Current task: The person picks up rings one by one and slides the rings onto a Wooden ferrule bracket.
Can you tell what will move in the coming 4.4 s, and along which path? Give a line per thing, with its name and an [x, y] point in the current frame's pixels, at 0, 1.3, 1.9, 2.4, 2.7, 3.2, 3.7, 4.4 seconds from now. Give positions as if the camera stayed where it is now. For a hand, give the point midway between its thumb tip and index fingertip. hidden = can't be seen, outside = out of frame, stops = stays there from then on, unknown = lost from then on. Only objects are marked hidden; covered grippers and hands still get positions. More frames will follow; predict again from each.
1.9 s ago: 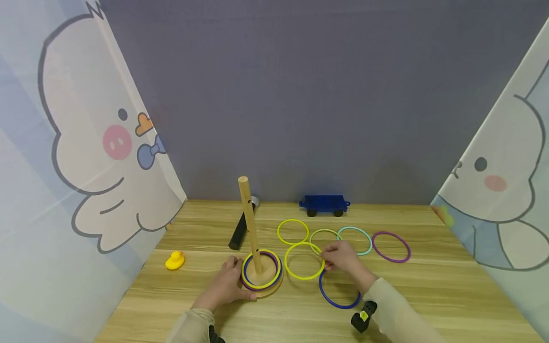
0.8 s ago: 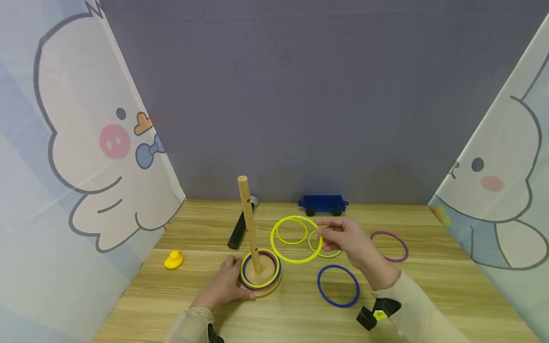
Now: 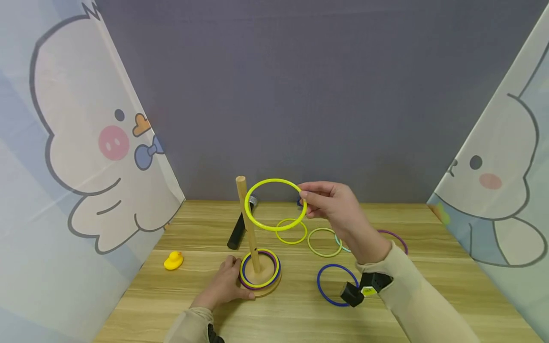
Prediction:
yellow plastic ring: [275, 205] [262, 228] [262, 262] [259, 268] stops
right hand: [299, 194] [281, 221] [278, 254] [277, 265] [286, 266] [315, 272] [349, 280] [364, 296]

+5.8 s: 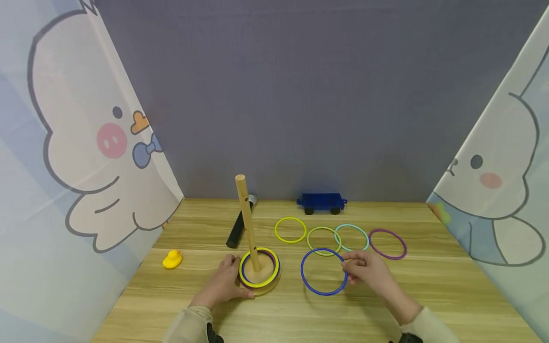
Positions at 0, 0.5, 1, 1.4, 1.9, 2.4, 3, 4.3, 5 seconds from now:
blue plastic ring: [324, 272] [317, 259] [309, 246] [303, 236] [291, 218] [272, 201] [256, 191] [263, 254] [259, 267]
right hand: [344, 267] [339, 253] [331, 240] [326, 229] [315, 211] [297, 192] [280, 182] [278, 248] [275, 262]

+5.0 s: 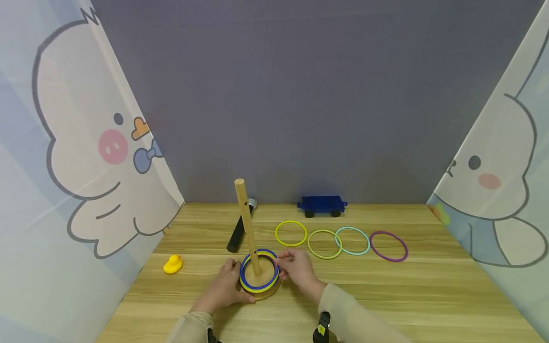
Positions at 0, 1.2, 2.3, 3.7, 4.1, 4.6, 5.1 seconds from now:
pale green plastic ring: [325, 244] [326, 246] [328, 279] [316, 277] [312, 268] [304, 257] [292, 236]
right hand: [275, 265] [338, 266] [350, 277] [335, 274] [331, 264] [327, 251] [315, 229]

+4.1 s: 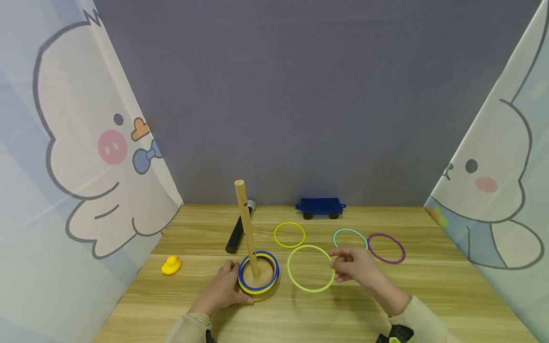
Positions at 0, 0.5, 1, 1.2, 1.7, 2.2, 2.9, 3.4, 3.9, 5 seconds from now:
pale green plastic ring: [311, 269] [304, 257] [291, 237] [285, 227] [268, 209] [254, 195] [257, 222] [259, 249] [259, 270] [261, 270]
right hand: [330, 265] [325, 252] [314, 230] [308, 221] [291, 201] [278, 188] [276, 215] [276, 244] [275, 265] [298, 257]

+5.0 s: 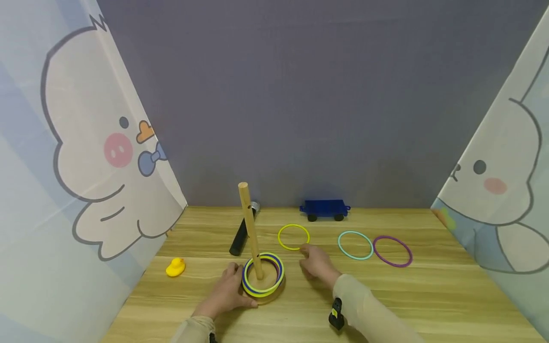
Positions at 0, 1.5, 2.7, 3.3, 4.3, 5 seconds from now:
yellow plastic ring: [293, 237] [318, 283] [316, 287] [307, 265] [288, 230] [263, 200]
right hand: [302, 260] [337, 281] [334, 283] [328, 260] [310, 223] [287, 190]

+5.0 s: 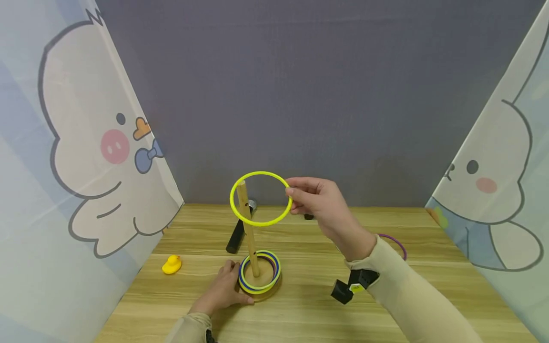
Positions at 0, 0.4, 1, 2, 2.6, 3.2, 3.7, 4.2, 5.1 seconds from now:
yellow plastic ring: [261, 198] [256, 196] [258, 214] [261, 268] stops
turquoise plastic ring: [351, 242] [351, 242] [351, 242] [351, 242] [351, 242] [351, 242] [351, 242] [346, 249] [341, 291]
right hand: [285, 188] [279, 189] [277, 206] [277, 261] [287, 264] [328, 266] [355, 262] [355, 271] [361, 291]

